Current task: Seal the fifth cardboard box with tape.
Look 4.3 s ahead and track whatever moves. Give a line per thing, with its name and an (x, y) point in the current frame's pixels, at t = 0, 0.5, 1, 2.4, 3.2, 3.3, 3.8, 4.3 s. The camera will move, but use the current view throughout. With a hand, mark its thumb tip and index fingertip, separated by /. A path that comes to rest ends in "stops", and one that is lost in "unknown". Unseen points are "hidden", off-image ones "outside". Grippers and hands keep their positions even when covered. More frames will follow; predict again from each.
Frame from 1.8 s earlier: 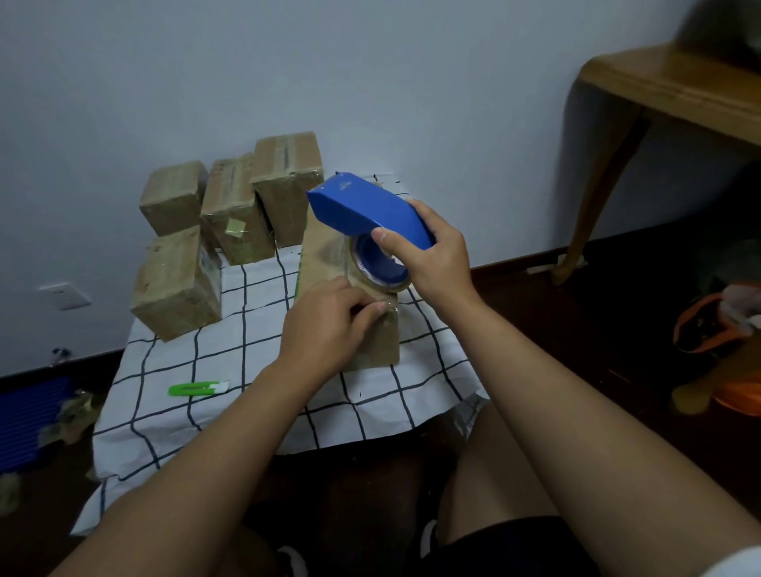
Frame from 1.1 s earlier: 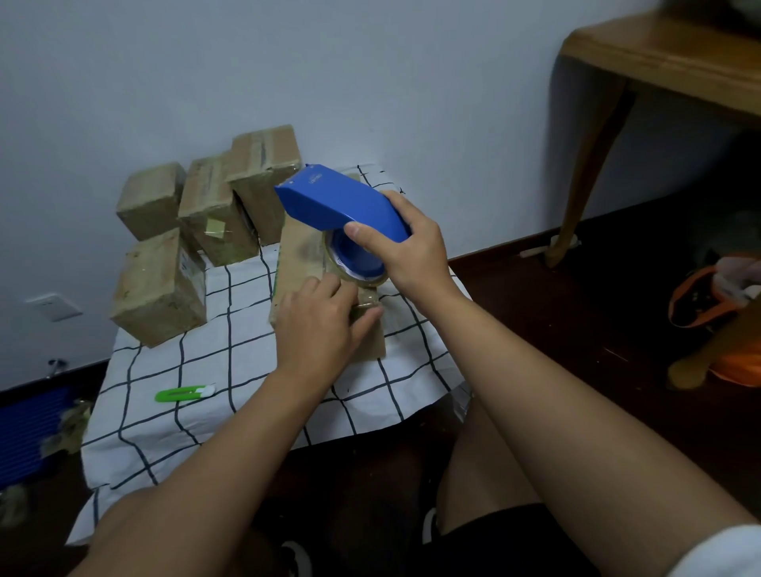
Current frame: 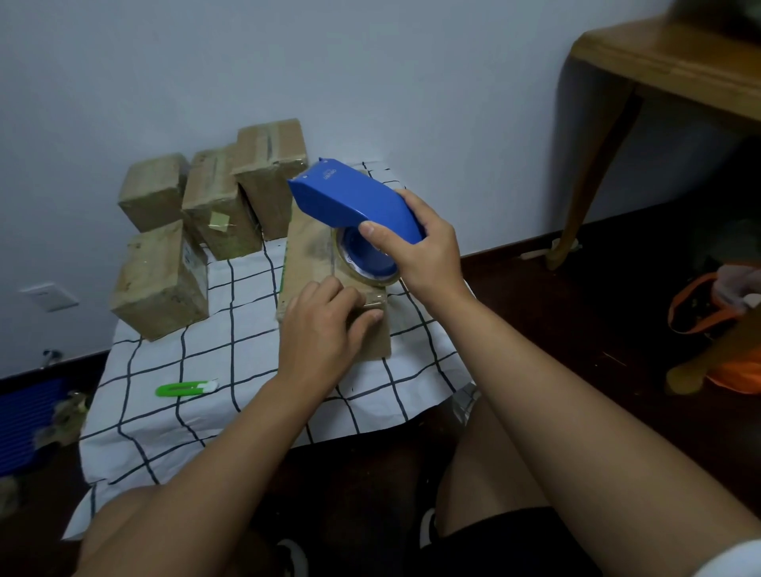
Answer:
blue tape dispenser: (358, 214) (356, 215) (353, 215) (350, 217) (347, 217) (337, 218) (319, 231) (325, 228)
left hand: (372, 309)/(352, 312) (374, 312)/(348, 314) (380, 309)/(351, 313) (362, 306)/(350, 311) (341, 304)/(331, 305) (340, 304)/(333, 301) (341, 305)/(330, 301) (325, 308)/(316, 299)
right hand: (363, 223)/(383, 202) (360, 224)/(381, 201) (358, 226)/(382, 200) (353, 226)/(377, 201) (348, 220)/(370, 202) (339, 218)/(362, 202) (322, 238)/(348, 215) (329, 238)/(353, 221)

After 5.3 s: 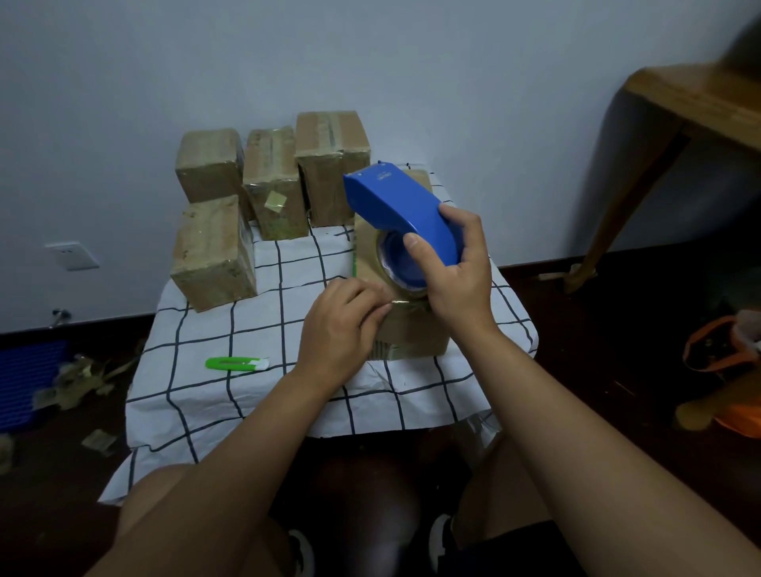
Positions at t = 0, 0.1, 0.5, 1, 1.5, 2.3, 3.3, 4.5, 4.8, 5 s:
blue tape dispenser: (403, 222) (403, 222) (401, 223) (404, 222) (402, 224) (403, 223) (405, 224) (424, 217) (481, 202) (502, 207)
left hand: (384, 304)/(383, 300) (387, 304)/(387, 297) (382, 306)/(382, 292) (359, 299)/(363, 286) (365, 309)/(364, 299) (373, 337)/(351, 303) (377, 343)/(359, 293) (401, 303)/(382, 307) (407, 315)/(398, 285) (408, 322)/(408, 273)
right hand: (412, 236)/(436, 210) (412, 237)/(436, 210) (409, 238)/(436, 211) (412, 236)/(438, 212) (411, 235)/(437, 212) (412, 236)/(438, 213) (412, 236)/(439, 213) (430, 225)/(460, 206) (491, 209)/(526, 189) (509, 211)/(546, 194)

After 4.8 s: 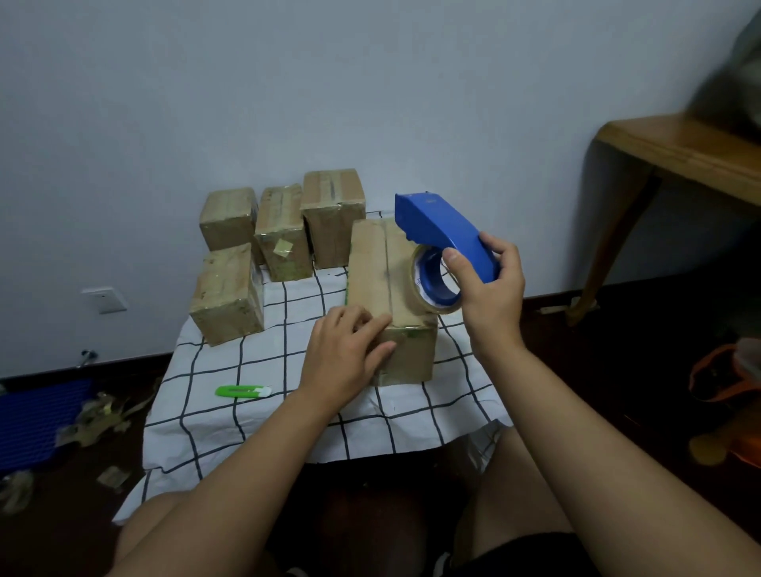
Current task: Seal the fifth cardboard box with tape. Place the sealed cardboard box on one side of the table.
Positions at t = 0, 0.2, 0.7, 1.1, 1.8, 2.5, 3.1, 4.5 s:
blue tape dispenser: (442, 245) (459, 248) (500, 226) (499, 202) (468, 201) (433, 248) (370, 330) (397, 350)
long cardboard box with green markings: (391, 302) (392, 301) (422, 284) (422, 239) (400, 215) (396, 221) stops
left hand: (390, 342)/(383, 317) (392, 350)/(392, 306) (418, 328)/(418, 293) (419, 272)/(420, 244) (402, 242)/(399, 217) (360, 230)/(391, 272) (313, 317)/(313, 318) (262, 297)/(261, 309)
right hand: (450, 250)/(478, 234) (465, 252)/(495, 237) (509, 226)/(538, 213) (506, 203)/(532, 192) (472, 202)/(493, 193) (451, 247)/(460, 234) (391, 335)/(386, 296) (409, 343)/(424, 360)

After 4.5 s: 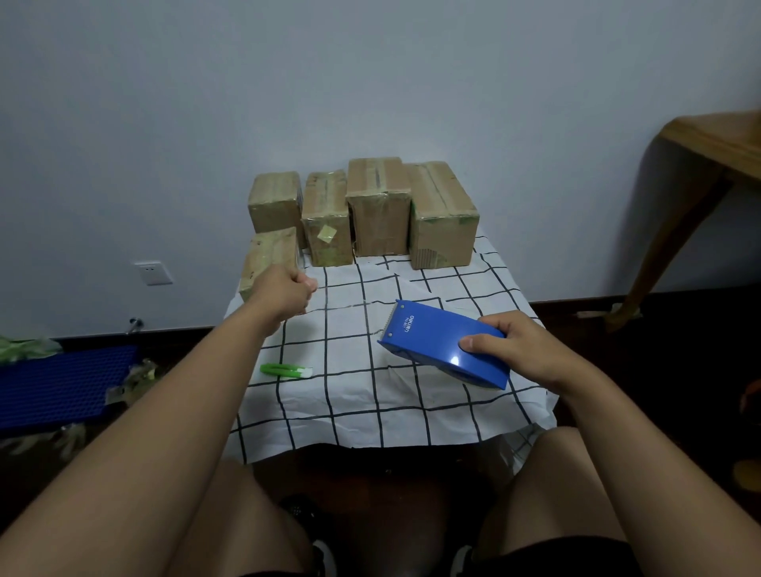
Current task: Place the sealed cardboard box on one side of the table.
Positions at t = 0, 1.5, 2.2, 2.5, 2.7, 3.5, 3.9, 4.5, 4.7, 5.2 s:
blue tape dispenser: (446, 344) (429, 316) (434, 308) (440, 301) (424, 305) (433, 308) (468, 300) (496, 305) stops
left hand: (311, 282)/(311, 293) (431, 345)/(431, 305) (425, 351)/(423, 308) (419, 320)/(410, 308) (416, 306)/(415, 321) (424, 312)/(422, 312) (457, 322)/(464, 308) (435, 347)/(419, 327) (435, 353)/(418, 329) (426, 354)/(414, 328)
right hand: (460, 338)/(472, 356) (442, 303)/(420, 315) (432, 313)/(423, 319) (443, 301)/(439, 321) (431, 304)/(434, 326) (442, 320)/(442, 326) (478, 319)/(481, 325) (493, 327)/(483, 307) (492, 329)/(482, 316) (490, 328)/(489, 316)

